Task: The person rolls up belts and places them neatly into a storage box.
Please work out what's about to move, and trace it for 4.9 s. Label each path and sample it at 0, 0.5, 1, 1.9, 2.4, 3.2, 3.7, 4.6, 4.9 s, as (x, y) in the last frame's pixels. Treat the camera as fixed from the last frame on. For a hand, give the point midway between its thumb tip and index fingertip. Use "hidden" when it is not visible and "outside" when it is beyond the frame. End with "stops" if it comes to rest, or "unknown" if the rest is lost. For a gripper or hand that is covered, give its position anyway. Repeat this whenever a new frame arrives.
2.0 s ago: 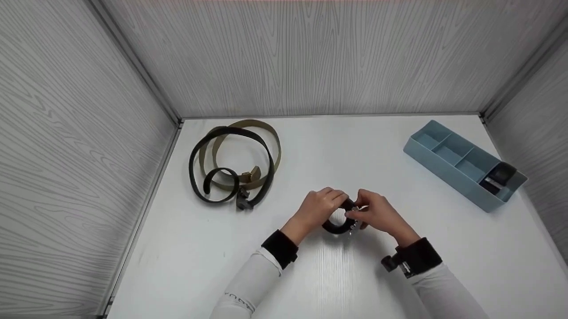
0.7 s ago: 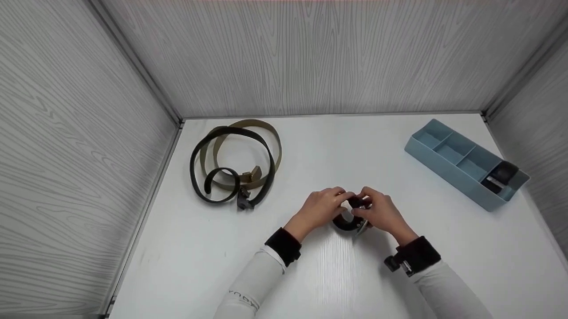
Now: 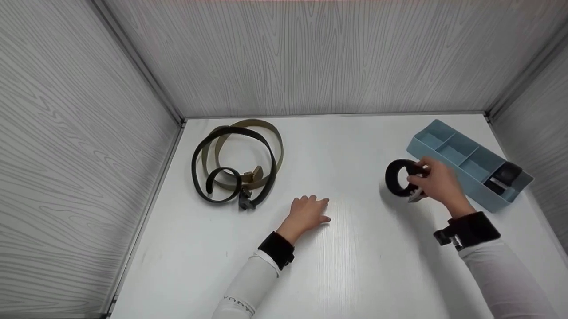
black belt with shiny silver buckle: (405, 178) (473, 141) (488, 147) (471, 158) (450, 155) stops
blue divided storage box: (469, 166) (469, 166) (469, 166) (460, 163) (439, 161) stops
left hand: (325, 207) (322, 210) (323, 209) (325, 209) (325, 209) (325, 208) (324, 209) (255, 172) (233, 180)
right hand: (408, 168) (479, 134) (495, 142) (476, 154) (453, 151) (441, 153) (444, 151) (385, 170) (363, 179)

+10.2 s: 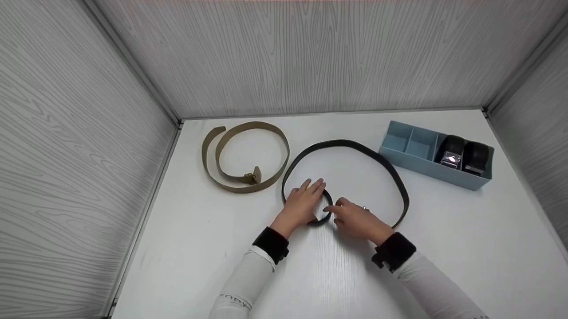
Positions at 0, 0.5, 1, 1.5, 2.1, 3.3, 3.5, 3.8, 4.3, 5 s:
left hand: (315, 197) (315, 199) (316, 208) (318, 210) (316, 214) (316, 211) (317, 213) (312, 213) (317, 212) (319, 216)

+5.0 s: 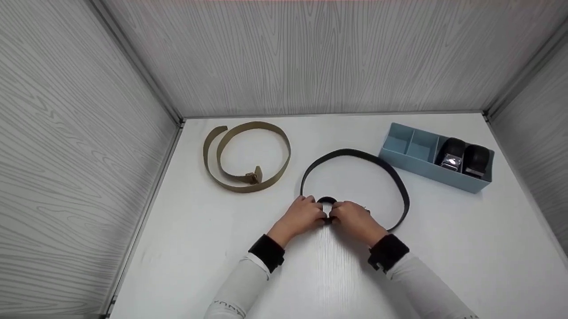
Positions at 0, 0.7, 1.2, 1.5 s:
black belt with dark gray buckle: (353, 188) (356, 183) (365, 174) hidden
left hand: (319, 217) (305, 210) (297, 210) unknown
right hand: (329, 215) (382, 219) (444, 215) unknown

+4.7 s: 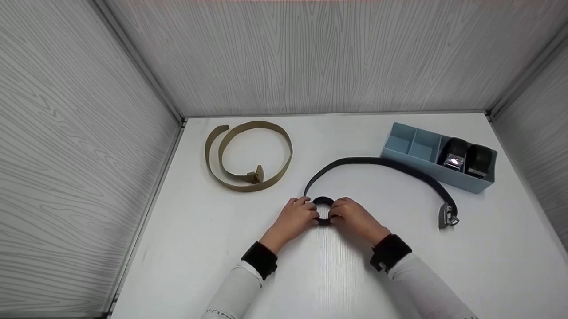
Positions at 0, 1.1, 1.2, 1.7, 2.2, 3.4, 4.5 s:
right hand: (326, 215) (329, 218) (329, 218) (331, 218) (333, 220) (331, 226) (335, 222)

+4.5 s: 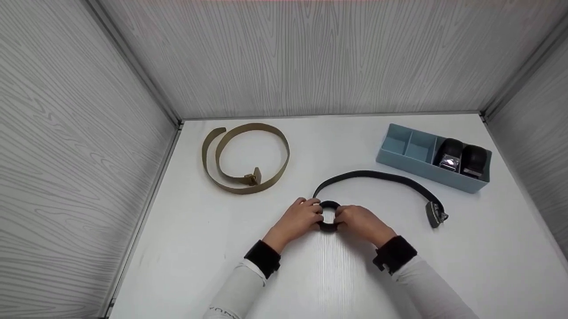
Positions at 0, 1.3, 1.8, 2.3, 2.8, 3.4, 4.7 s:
black belt with dark gray buckle: (368, 191) (361, 192) (359, 193) (355, 195) (356, 195) (354, 197) (346, 199)
left hand: (317, 220) (321, 219) (319, 218) (308, 197) (311, 201) stops

